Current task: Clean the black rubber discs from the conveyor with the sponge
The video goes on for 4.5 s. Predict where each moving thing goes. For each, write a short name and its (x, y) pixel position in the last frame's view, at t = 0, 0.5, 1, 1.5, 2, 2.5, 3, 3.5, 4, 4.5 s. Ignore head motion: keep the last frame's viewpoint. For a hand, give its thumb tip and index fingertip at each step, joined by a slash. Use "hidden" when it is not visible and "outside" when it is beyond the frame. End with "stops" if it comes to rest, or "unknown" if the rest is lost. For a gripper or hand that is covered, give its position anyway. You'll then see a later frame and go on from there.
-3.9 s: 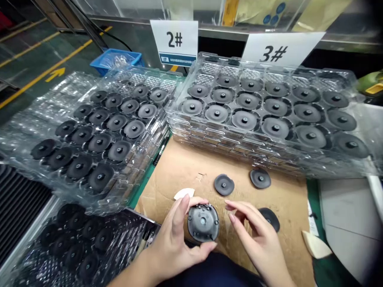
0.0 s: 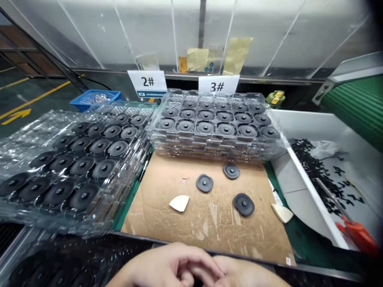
black rubber disc: (197, 282) (147, 266) (132, 226) (137, 223) (165, 233) (199, 234) (204, 238) (209, 241) (190, 233) (178, 251)
white wedge sponge: (180, 203) (180, 203) (175, 195) (158, 209) (165, 255) (209, 214) (215, 213) (211, 220) (207, 217) (172, 220)
left hand: outside/(223, 278) (130, 271)/(163, 231) (115, 233)/(130, 211) (127, 234)/(139, 211) (159, 246)/(166, 212) (193, 245)/(193, 210) unknown
right hand: outside (172, 238)/(166, 259) (172, 202)/(171, 192) (156, 220)/(149, 206) (165, 252)/(149, 241) (226, 241)/(209, 230) (235, 221)/(218, 219) (214, 227)/(207, 212) (211, 222)/(203, 210) (193, 263)/(179, 236)

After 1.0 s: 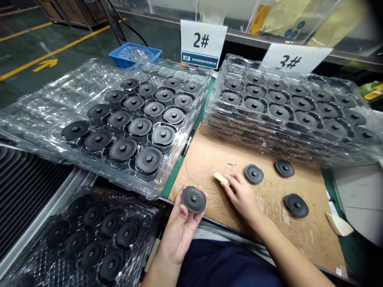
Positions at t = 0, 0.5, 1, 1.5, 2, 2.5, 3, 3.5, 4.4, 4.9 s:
black rubber disc: (194, 199) (211, 200) (261, 222) (311, 235) (317, 240) (323, 245) (279, 227) (295, 248) (314, 277) (323, 278)
white wedge sponge: (221, 179) (230, 191) (285, 250) (326, 217) (332, 216) (260, 211) (269, 210) (299, 216) (300, 217) (325, 254)
left hand: (182, 203)/(185, 184) (207, 209)/(205, 187) (270, 237)/(249, 198) (318, 247)/(288, 205) unknown
right hand: (223, 185)/(219, 175) (236, 203)/(228, 187) (291, 247)/(268, 230) (373, 257)/(343, 237) (373, 235)/(347, 227) (265, 220)/(258, 203) (279, 217)/(268, 203) (344, 273)/(331, 240) (327, 238)/(305, 223) (370, 268)/(357, 247)

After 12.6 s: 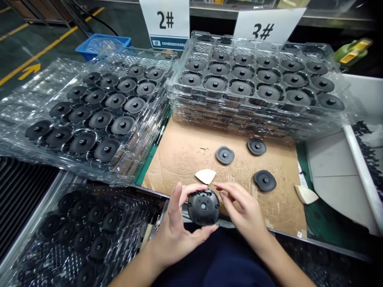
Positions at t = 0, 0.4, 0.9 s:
black rubber disc: (203, 207) (208, 215) (219, 240)
left hand: (209, 227)/(177, 186) (214, 236)/(187, 182) (232, 279)/(204, 186)
right hand: (224, 195)/(215, 186) (224, 217)/(216, 204) (234, 257)/(231, 250)

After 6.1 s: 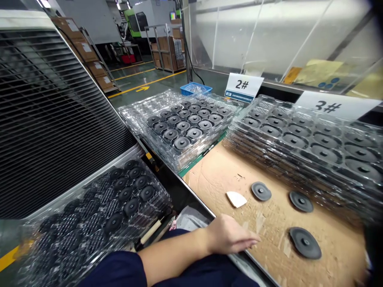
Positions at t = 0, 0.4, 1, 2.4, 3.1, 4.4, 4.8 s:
black rubber disc: hidden hidden hidden (270, 230) (212, 172) (214, 178) (214, 178)
clear plastic tray: (147, 108) (147, 108) (147, 108) (147, 108) (147, 108) (186, 130) (184, 127)
left hand: (254, 247)/(259, 240) (252, 245)/(257, 239) (230, 210)/(238, 207) (254, 239)/(257, 217) (148, 155)/(149, 154) unknown

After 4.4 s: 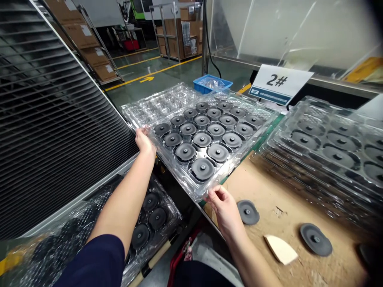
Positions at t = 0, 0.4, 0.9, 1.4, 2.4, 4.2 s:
black rubber disc: (247, 212) (247, 212) (247, 212) (242, 209) (279, 248) outside
white wedge sponge: (281, 250) (281, 250) (281, 250) (281, 250) (274, 249) (373, 267)
clear plastic tray: (206, 140) (207, 138) (210, 138) (212, 134) stops
right hand: (209, 189)/(211, 196) (206, 191)/(210, 198) (208, 198)/(210, 205) (243, 220)/(238, 195) (290, 263)/(281, 243) outside

